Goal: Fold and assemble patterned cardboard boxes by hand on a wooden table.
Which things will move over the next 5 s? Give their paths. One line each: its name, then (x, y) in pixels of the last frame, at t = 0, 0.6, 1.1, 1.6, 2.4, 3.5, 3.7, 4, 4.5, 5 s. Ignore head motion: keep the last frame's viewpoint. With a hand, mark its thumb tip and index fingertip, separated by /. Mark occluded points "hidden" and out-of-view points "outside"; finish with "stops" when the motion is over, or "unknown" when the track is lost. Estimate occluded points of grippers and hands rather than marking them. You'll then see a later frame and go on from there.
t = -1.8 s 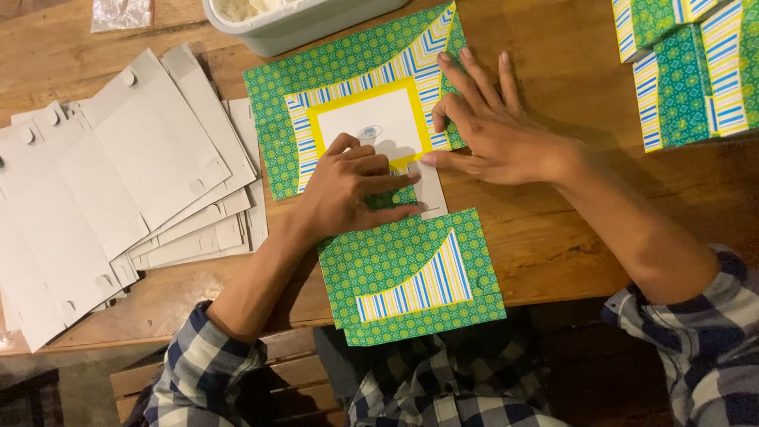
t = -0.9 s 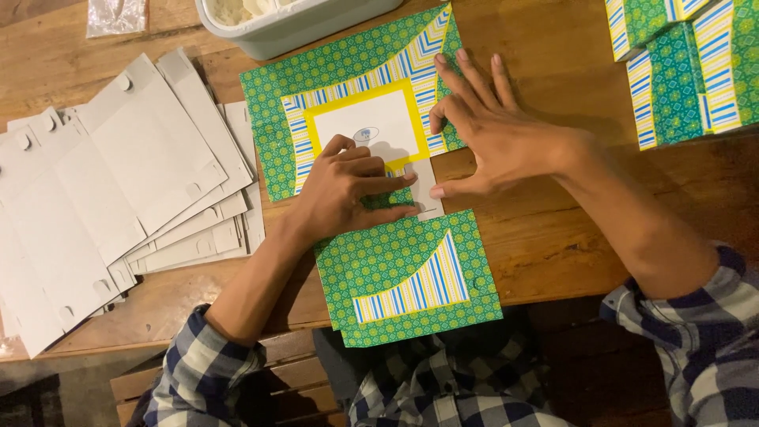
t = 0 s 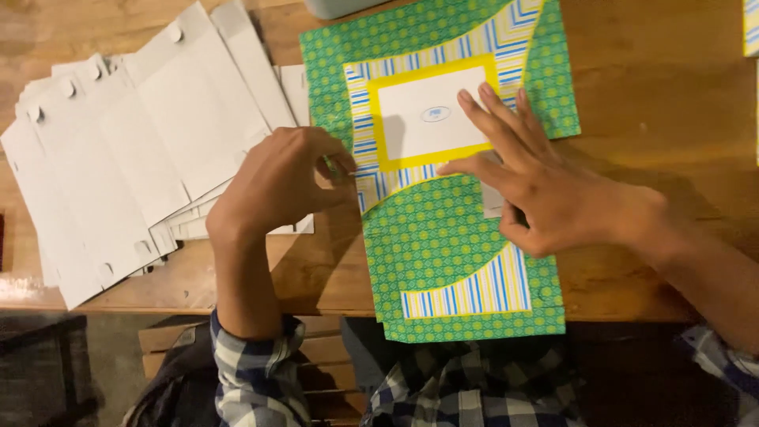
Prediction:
left hand: (347, 192)/(352, 176) (330, 174)/(303, 164) (342, 121)/(299, 73) (347, 81)/(331, 92) (370, 186)/(371, 154) (405, 193)/(379, 118) (405, 189)/(382, 113) (387, 143)/(380, 104) (395, 187)/(383, 145) (400, 222)/(386, 161)
right hand: (513, 202)/(444, 175) (504, 201)/(434, 171) (501, 200)/(430, 173) (503, 192)/(457, 161) (492, 180)/(456, 150) (436, 212)/(421, 139) (436, 217)/(400, 167) stops

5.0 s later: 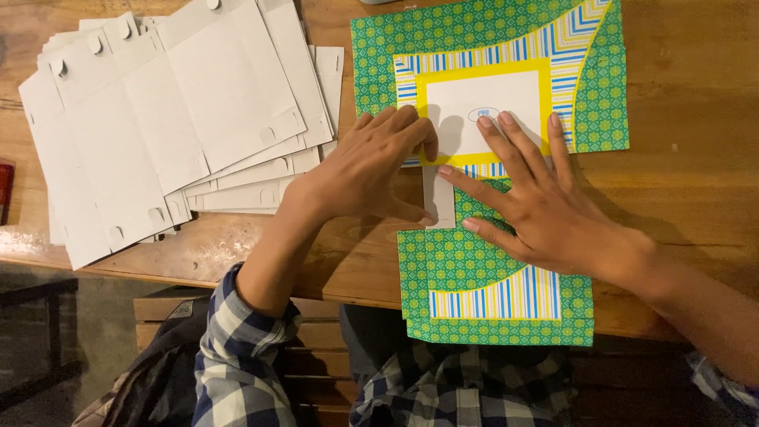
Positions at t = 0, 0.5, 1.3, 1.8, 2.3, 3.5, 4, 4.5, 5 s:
left hand: (429, 223)/(422, 160) (429, 170)/(421, 151) (425, 190)/(426, 151) (429, 226)/(432, 154) (431, 197)/(432, 145) (434, 228)/(442, 150) (429, 219)/(435, 151) (433, 195)/(433, 150) (428, 163)/(432, 147)

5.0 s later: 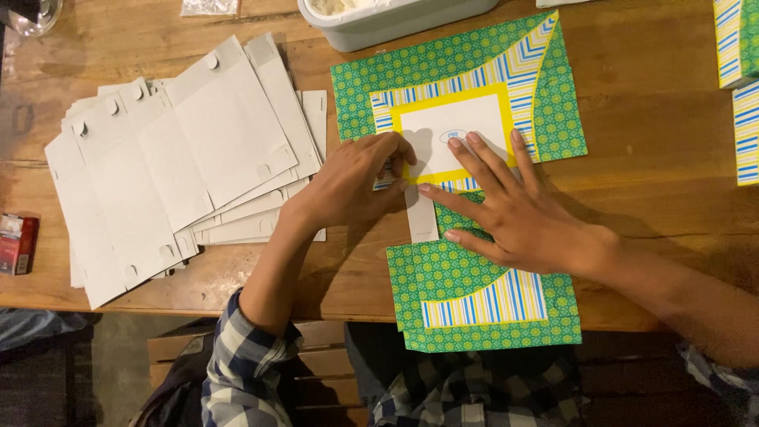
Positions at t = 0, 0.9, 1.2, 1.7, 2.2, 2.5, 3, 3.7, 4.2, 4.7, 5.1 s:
green patterned cardboard box blank: (463, 189) (463, 188) (463, 187) (464, 188) (463, 189) (461, 188) (457, 186) (418, 175) (456, 117) (449, 145) (455, 174)
left hand: (403, 182)/(405, 166) (408, 227)/(416, 156) (413, 209)/(412, 154) (412, 206)/(414, 155) (406, 219)/(414, 158) (407, 223)/(414, 163) (400, 205)/(393, 205) (339, 151)/(312, 118) (368, 140)/(347, 104) (353, 150)/(351, 120) (382, 175)/(374, 151)
right hand: (450, 236)/(422, 187) (451, 235)/(421, 186) (451, 235)/(421, 186) (450, 235)/(422, 187) (452, 236)/(421, 189) (456, 243)/(420, 195) (540, 166)/(532, 190) (536, 191)/(532, 166) (533, 121)/(541, 130) (550, 121)/(535, 131) (529, 150)/(556, 173)

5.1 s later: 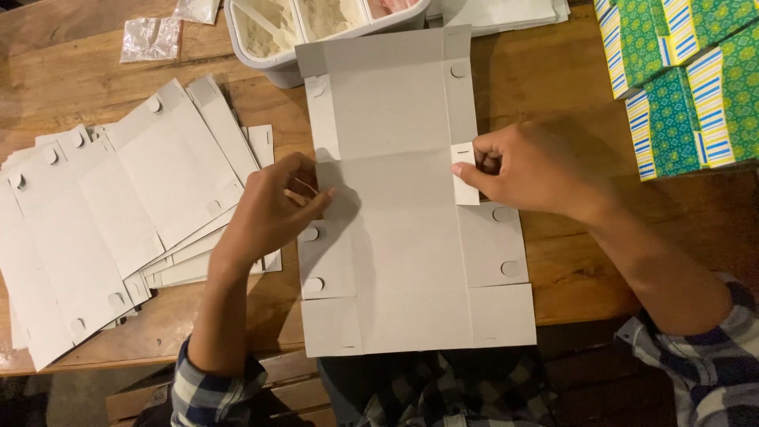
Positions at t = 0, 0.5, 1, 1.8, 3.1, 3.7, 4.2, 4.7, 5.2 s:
green patterned cardboard box blank: (401, 196) (407, 205) (405, 204) (392, 212) (387, 168) (389, 161) stops
left hand: (333, 203)/(324, 181) (378, 193)/(367, 188) (336, 207)/(333, 170) (319, 94)/(311, 92) (457, 228)/(423, 123) (448, 224)/(421, 122) (428, 208)/(410, 108) (424, 228)/(409, 112) (427, 226)/(422, 166)
right hand: (464, 169)/(490, 187) (430, 182)/(454, 195) (466, 188)/(487, 181) (463, 183)/(478, 188) (488, 133)/(483, 133) (473, 130)/(471, 145) (442, 206)/(422, 177) (440, 161)/(447, 137) (439, 182)/(456, 119)

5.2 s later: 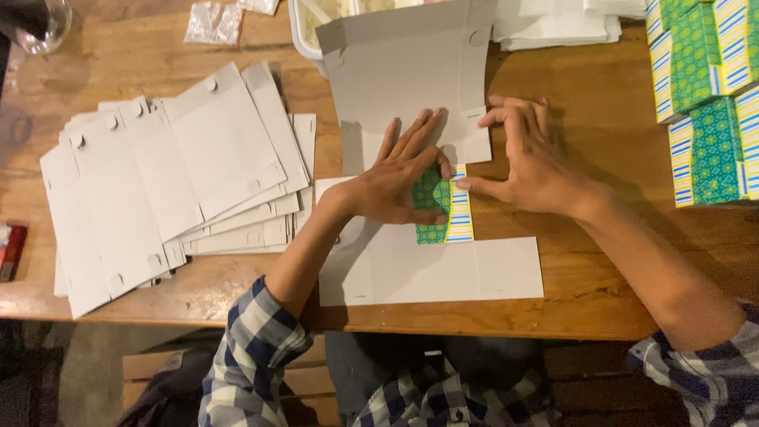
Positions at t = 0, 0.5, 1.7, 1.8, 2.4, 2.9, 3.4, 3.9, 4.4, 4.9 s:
left hand: (445, 229)/(446, 171) (443, 241)/(444, 171) (438, 237)/(431, 175) (440, 240)/(430, 177) (436, 234)/(429, 173) (438, 237)/(433, 177) (438, 237)/(444, 164) (441, 238)/(441, 181) stops
right hand: (462, 188)/(486, 129) (462, 233)/(469, 123) (450, 202)/(460, 121) (452, 219)/(457, 120) (455, 245)/(446, 120) (459, 231)/(449, 128) (454, 215)/(448, 130) (457, 169)/(451, 127) (450, 202)/(459, 136) (455, 244)/(460, 130)

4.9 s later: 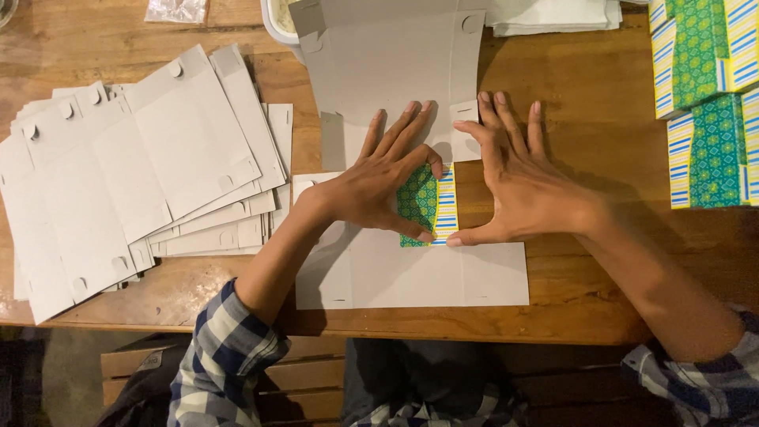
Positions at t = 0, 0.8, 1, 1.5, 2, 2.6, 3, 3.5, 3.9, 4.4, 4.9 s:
green patterned cardboard box blank: (403, 154) (404, 155) (403, 154) (404, 155) (405, 153) (416, 148) stops
left hand: (430, 241)/(434, 181) (434, 241)/(436, 181) (433, 241)/(435, 181) (436, 244)/(440, 181) (436, 243)/(441, 176) (319, 205)/(310, 170) (331, 194)/(323, 176) (343, 188)/(338, 167) (393, 196)/(405, 173) (364, 168)/(372, 155) (374, 194)/(376, 153)
right hand: (449, 251)/(457, 126) (449, 198)/(459, 131) (450, 182)/(462, 132) (450, 189)/(466, 135) (449, 246)/(465, 130) (460, 229)/(424, 166) (450, 198)/(430, 167) (449, 197)/(430, 166) (449, 199)/(432, 163) (456, 194)/(420, 172) (455, 193)/(422, 170)

